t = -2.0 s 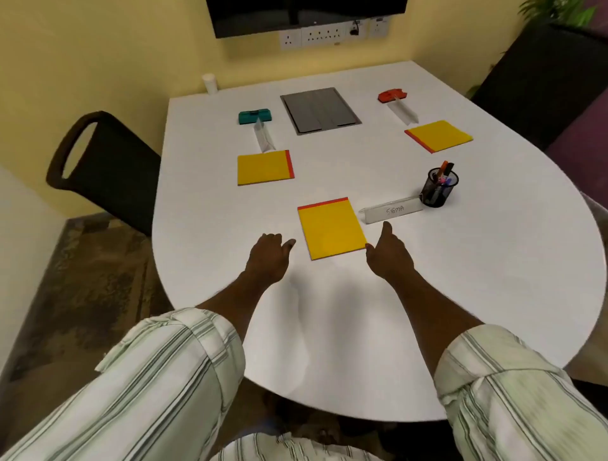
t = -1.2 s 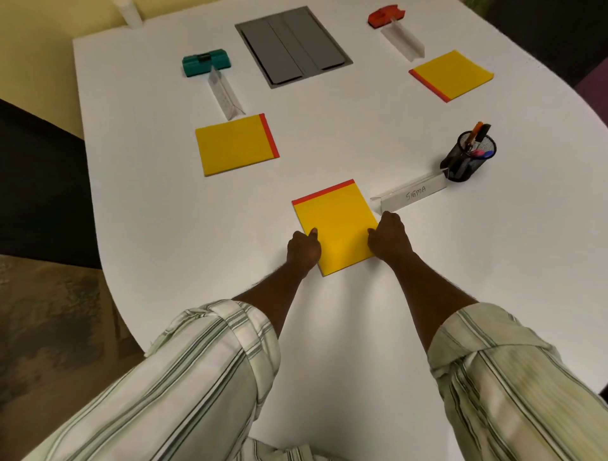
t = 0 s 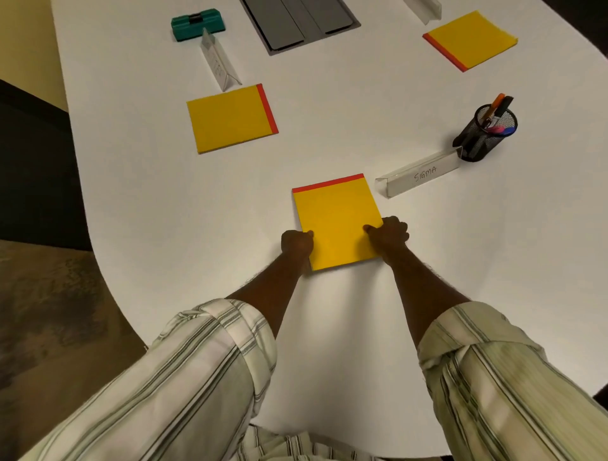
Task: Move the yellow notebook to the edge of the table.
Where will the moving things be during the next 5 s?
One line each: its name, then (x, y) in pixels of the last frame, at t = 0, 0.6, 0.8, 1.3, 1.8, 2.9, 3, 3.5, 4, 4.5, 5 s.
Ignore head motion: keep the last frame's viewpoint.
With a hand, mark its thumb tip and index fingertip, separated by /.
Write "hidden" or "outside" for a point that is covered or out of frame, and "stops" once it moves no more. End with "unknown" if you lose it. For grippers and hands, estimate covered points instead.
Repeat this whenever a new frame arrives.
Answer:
yellow notebook with red binding: (338, 221) (331, 289) (310, 335) outside outside outside outside outside outside outside outside
left hand: (306, 230)/(310, 242) (288, 312)/(285, 297) (264, 360)/(262, 341) outside outside outside outside outside outside outside outside
right hand: (364, 225)/(382, 224) (376, 282)/(382, 287) (365, 326)/(369, 324) outside outside outside outside outside outside outside outside

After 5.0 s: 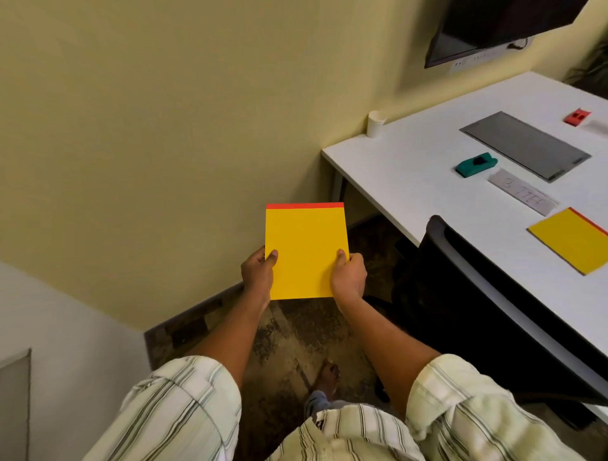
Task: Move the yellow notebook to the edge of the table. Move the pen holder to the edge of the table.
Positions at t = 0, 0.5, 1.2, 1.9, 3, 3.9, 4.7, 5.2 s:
yellow notebook with red binding: (307, 251) (335, 187) (381, 142) (422, 128) (421, 127) (414, 133) (416, 124) (414, 125)
left hand: (276, 252)/(274, 246) (313, 176)/(311, 175) (362, 124)/(361, 121) (401, 108)/(400, 109) (406, 113)/(407, 108) (402, 124)/(400, 120) (415, 117)/(408, 114) (416, 111)/(412, 109)
right hand: (344, 250)/(342, 261) (370, 182)/(366, 191) (405, 139)/(400, 147) (443, 123)/(437, 131) (440, 125)/(434, 131) (423, 132)/(425, 139) (425, 130)/(433, 134) (421, 120)/(433, 126)

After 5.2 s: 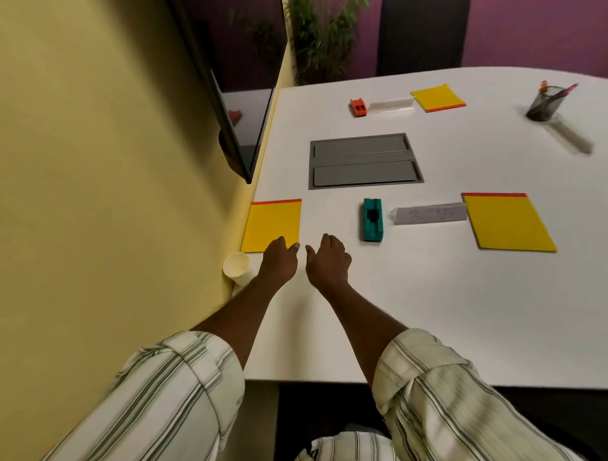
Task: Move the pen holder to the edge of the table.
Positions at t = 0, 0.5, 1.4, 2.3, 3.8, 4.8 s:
left hand: (296, 243)/(281, 238) (347, 312)/(330, 302) outside unknown
right hand: (310, 246)/(324, 238) (355, 336)/(374, 309) outside unknown

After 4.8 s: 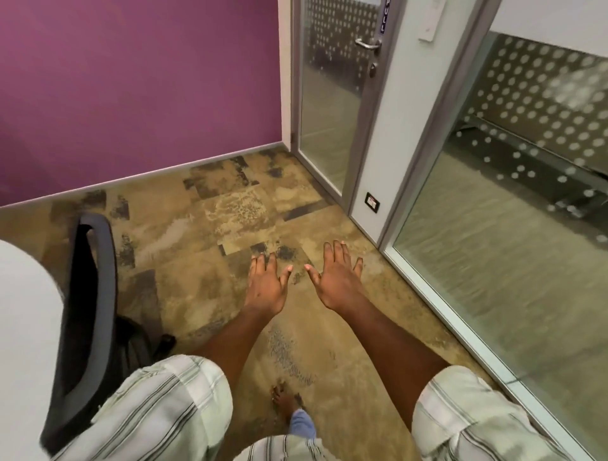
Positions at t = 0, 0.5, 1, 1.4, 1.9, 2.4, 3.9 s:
left hand: (288, 265)/(270, 252) (245, 180)/(230, 175) (187, 147)/(170, 148) (128, 139)/(108, 145) (34, 148)/(12, 159) outside outside
right hand: (308, 263)/(328, 241) (255, 184)/(270, 172) (193, 148)/(200, 138) (134, 137)/(136, 127) (43, 144)/(41, 134) outside outside

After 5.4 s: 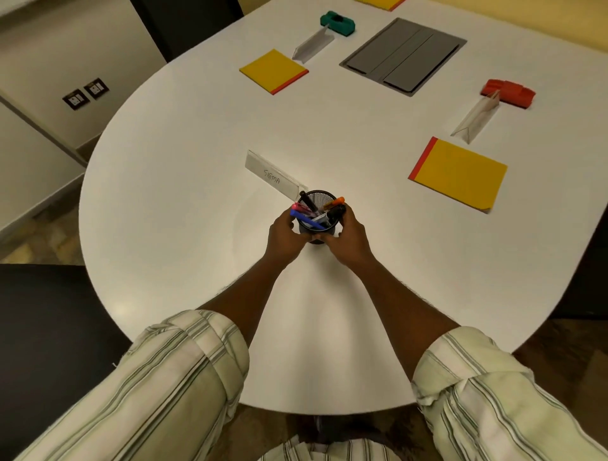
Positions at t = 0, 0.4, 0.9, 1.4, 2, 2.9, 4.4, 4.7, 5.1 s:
black mesh pen holder with markers: (317, 216) (305, 284) (295, 413) outside outside outside outside outside outside
left hand: (318, 236)/(304, 212) (302, 314)/(294, 286) outside/(285, 429) outside outside outside outside outside outside
right hand: (316, 236)/(330, 206) (300, 314)/(318, 278) (291, 459)/(317, 393) outside outside outside outside outside outside

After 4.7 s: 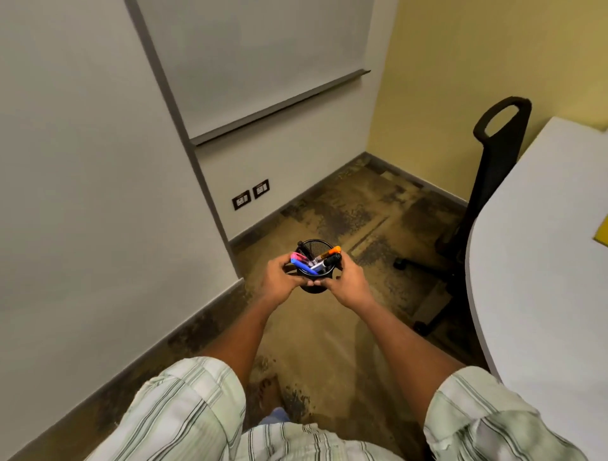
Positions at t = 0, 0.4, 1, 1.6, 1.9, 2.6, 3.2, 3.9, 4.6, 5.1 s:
black mesh pen holder with markers: (314, 265) (315, 182) (357, 124) (387, 87) (406, 78) (471, 76) (526, 71) (575, 81) outside outside
left hand: (309, 283)/(308, 261) (308, 194)/(310, 179) (351, 131)/(355, 116) (380, 91)/(385, 83) (399, 83)/(405, 73) (463, 80)/(471, 71) (514, 75)/(526, 67) (561, 87)/(577, 79) outside outside
right hand: (312, 279)/(322, 255) (313, 193)/(327, 176) (354, 129)/(370, 121) (383, 91)/(399, 86) (400, 83)/(415, 80) (464, 79)/(480, 78) (515, 71)/(535, 75) (564, 76)/(586, 84) outside outside

